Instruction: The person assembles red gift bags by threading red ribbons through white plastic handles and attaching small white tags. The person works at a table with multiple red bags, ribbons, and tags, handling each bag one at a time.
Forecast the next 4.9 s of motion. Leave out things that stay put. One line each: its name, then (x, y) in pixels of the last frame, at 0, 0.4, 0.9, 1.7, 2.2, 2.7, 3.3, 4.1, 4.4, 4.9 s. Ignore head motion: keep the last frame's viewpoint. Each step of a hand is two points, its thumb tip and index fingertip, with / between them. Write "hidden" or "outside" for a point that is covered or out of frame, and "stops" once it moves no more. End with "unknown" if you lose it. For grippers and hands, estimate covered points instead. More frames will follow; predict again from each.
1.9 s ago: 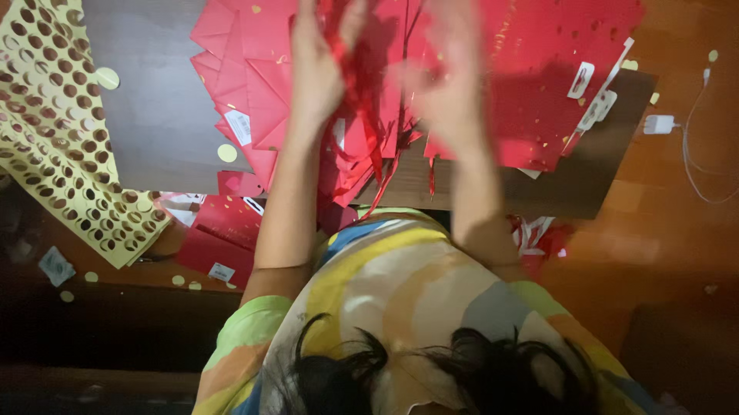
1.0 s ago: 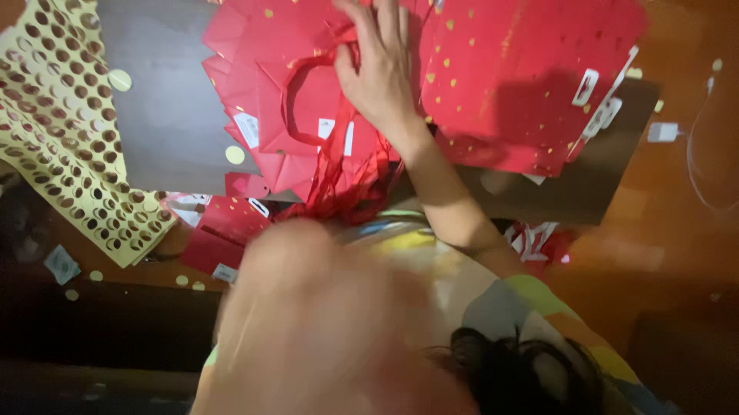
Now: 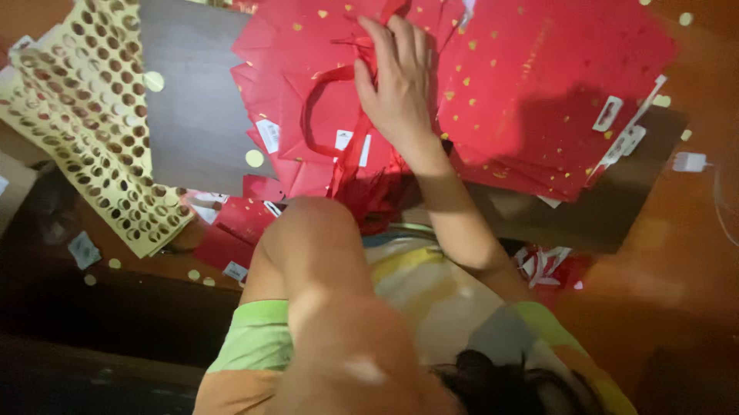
bunch of red ribbons: (349, 129) (384, 85) (373, 65) (345, 42) (387, 27) (351, 8) (406, 57) (379, 45) (371, 51) (372, 37)
red Valentine gift bag: (352, 71) (352, 71) (352, 71) (352, 71) (340, 46) (341, 49) (338, 48) (334, 40) stops
left hand: (444, 285)/(442, 211) (366, 76)/(316, 19) (396, 101)/(370, 61) (366, 51)/(364, 41) (405, 48)/(389, 21) (366, 10)/outside (398, 71)/(411, 38) (395, 43)/(397, 28) stops
right hand: (363, 65)/(373, 20) (406, 49)/outside (417, 59)/(414, 15) (401, 24)/outside (422, 45)/(432, 40) (429, 48)/(440, 26) (426, 57)/(432, 30) (440, 63)/(430, 45) (424, 58)/(439, 33) (423, 64)/(418, 52)

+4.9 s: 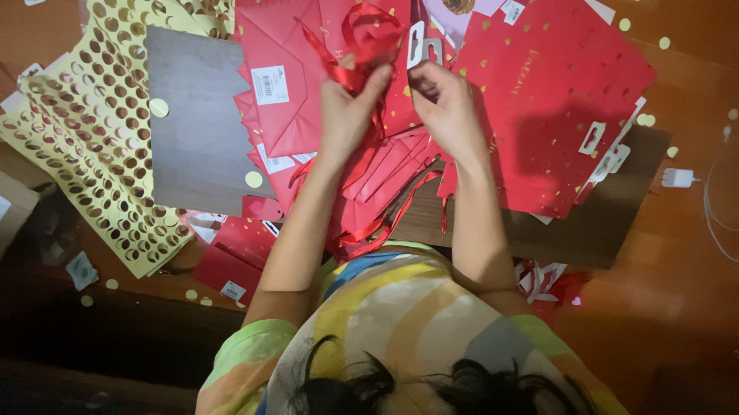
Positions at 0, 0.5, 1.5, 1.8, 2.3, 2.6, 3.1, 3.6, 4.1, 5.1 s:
bunch of red ribbons: (364, 67) (368, 71) (348, 69) (361, 39) (363, 51) (321, 56) (378, 58) (370, 63) stops
red Valentine gift bag: (329, 71) (328, 70) (331, 69) (331, 78) (329, 75) (333, 76) (338, 90) stops
left hand: (383, 67)/(386, 59) (389, 80)/(372, 76) (363, 59)/(376, 68) (391, 37)/(372, 8) (388, 48)/(380, 46) (336, 38)/(341, 38) (393, 67)/(384, 38) (393, 65)/(387, 58) (392, 73)/(389, 70) (379, 69)/(380, 61)
right hand: (413, 90)/(408, 79) (406, 85)/(408, 81) (425, 63)/(422, 51) (409, 76)/(419, 62) (407, 66)/(419, 68) (414, 66)/(426, 71) (412, 82)/(414, 47) (416, 65)/(407, 41) (407, 71)/(407, 52) (415, 66)/(411, 55)

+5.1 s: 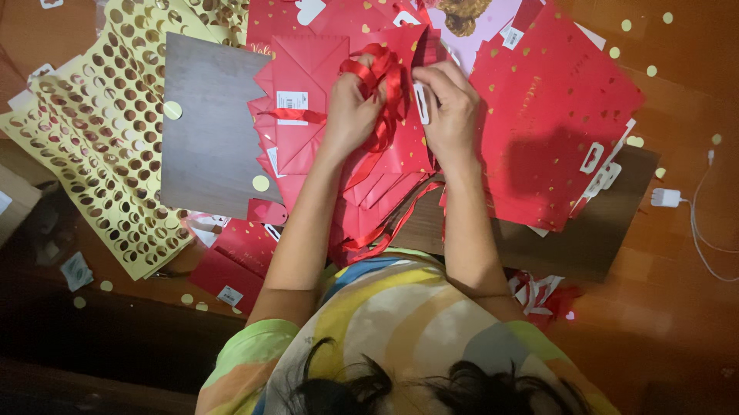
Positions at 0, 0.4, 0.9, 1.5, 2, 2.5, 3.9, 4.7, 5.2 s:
bunch of red ribbons: (379, 83) (380, 87) (383, 78) (370, 82) (293, 89) (325, 93) (350, 147) (303, 129) (325, 61)
red Valentine gift bag: (350, 106) (350, 107) (351, 103) (356, 103) (489, 104) (537, 140) stops
red Valentine gift bag: hidden hidden hidden hidden (328, 61) (328, 61) (499, 87) (454, 107) (396, 145)
small red and white gift tag: hidden hidden hidden hidden hidden hidden (351, 76) (325, 68) (416, 43)
red ribbon handle: hidden hidden hidden hidden hidden (394, 52) (394, 93) (353, 99) (390, 90)
left hand: (387, 84)/(388, 77) (386, 87)/(391, 81) (402, 84)/(393, 78) (379, 67)/(380, 67) (282, 53)/(284, 56) (332, 63)/(337, 72) (325, 79)/(344, 109) (347, 80)/(339, 79) (346, 50)/(335, 40)
right hand: (422, 83)/(418, 73) (418, 80)/(418, 75) (419, 85)/(423, 77) (444, 88)/(433, 72) (574, 114)/(592, 87) (576, 112)/(573, 87) (575, 132)/(566, 101) (613, 151)/(606, 118) (418, 135)/(429, 94)

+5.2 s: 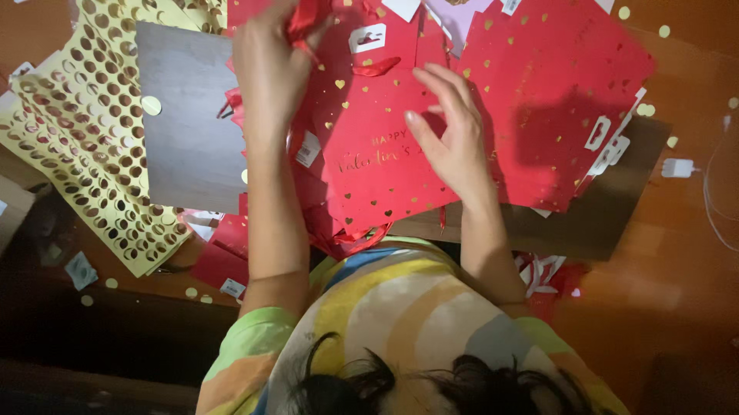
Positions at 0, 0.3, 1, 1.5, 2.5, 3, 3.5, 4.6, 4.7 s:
bunch of red ribbons: (300, 40) (310, 75) (211, 82) (212, 125) stops
red Valentine gift bag: (387, 127) (385, 128) (383, 123) (384, 128) (373, 157) (380, 116) (333, 103) (343, 105) (343, 106)
small red and white gift tag: (406, 9) (406, 9) (406, 9) (406, 9) (360, 58) (435, 35) (415, 36) (428, 76) (427, 75)
red ribbon handle: (375, 68) (375, 68) (375, 68) (377, 78) (340, 86) (388, 98) (382, 78) stops
left hand: (326, 25)/(314, 15) (358, 52)/(341, 55) (226, 77)/(177, 38) (384, 80)/(374, 63) (303, 56)/(308, 75) (405, 83)/(390, 56) (416, 85)/(397, 58) (422, 111)/(409, 102) (422, 111)/(409, 100)
right hand: (410, 114)/(420, 69) (377, 99)/(377, 63) (376, 110)/(377, 63) (387, 112)/(397, 49) (385, 99)/(399, 62) (453, 58)/(463, 65) (430, 71)/(431, 77) (441, 104)/(427, 85) (440, 104)/(427, 83)

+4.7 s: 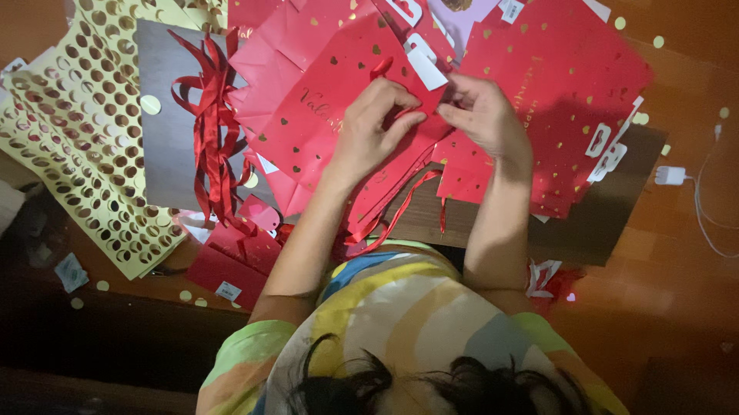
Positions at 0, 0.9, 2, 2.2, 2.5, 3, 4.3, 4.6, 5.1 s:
red Valentine gift bag: (344, 110) (347, 107) (348, 104) (348, 105) (347, 105) (345, 104) (349, 113) (349, 120) (350, 136)
small red and white gift tag: (427, 81) (416, 77) (390, 96) (395, 96) (392, 100) (422, 72) (378, 166) stops
red ribbon handle: (388, 88) (386, 83) (384, 73) (384, 73) (383, 73) (384, 76) (381, 69) (355, 74) (376, 103)
left hand: (422, 116)/(410, 105) (413, 110)/(404, 107) (398, 109)/(397, 92) (401, 108)/(399, 91) (396, 106)/(397, 88) (406, 100)/(404, 86) (393, 64)/(387, 64) (380, 62)/(380, 62) (385, 107)/(380, 80)
right hand: (439, 109)/(426, 89) (441, 106)/(436, 97) (420, 101)/(424, 96) (420, 100)/(423, 98) (418, 101)/(419, 99) (427, 103)/(431, 94) (408, 74)/(415, 40) (417, 70)/(423, 46) (409, 90)/(396, 65)

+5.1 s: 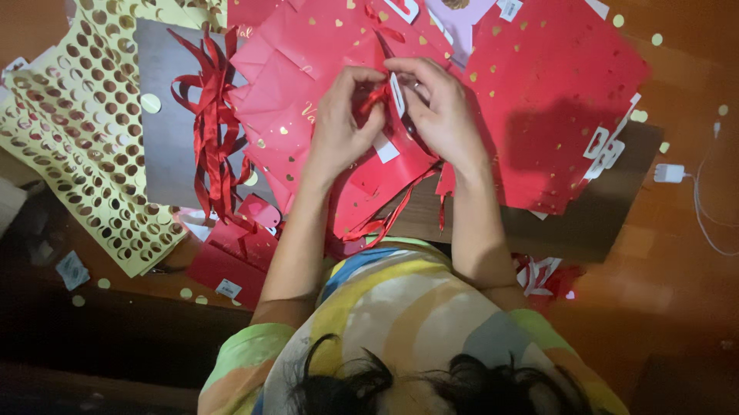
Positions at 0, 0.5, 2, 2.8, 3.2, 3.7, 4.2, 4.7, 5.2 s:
red Valentine gift bag: (346, 133) (347, 133) (351, 137) (348, 136) (351, 131) (464, 113) (511, 125) stops
red ribbon handle: (372, 99) (362, 106) (348, 104) (347, 104) (339, 92) (311, 80) hidden hidden hidden
left hand: (381, 104)/(376, 76) (375, 103)/(373, 92) (366, 90)/(357, 94) (363, 87)/(354, 94) (347, 78)/(339, 81) (326, 65)/(327, 59) (370, 81)/(371, 59) (385, 56)/(382, 23) (359, 40)/(354, 33)
right hand: (406, 86)/(393, 61) (394, 91)/(391, 79) (401, 87)/(401, 81) (395, 92)/(396, 85) (437, 75)/(409, 79) (555, 98)/(560, 91) (430, 64)/(437, 38) (405, 67)/(419, 42) (413, 66)/(410, 30)

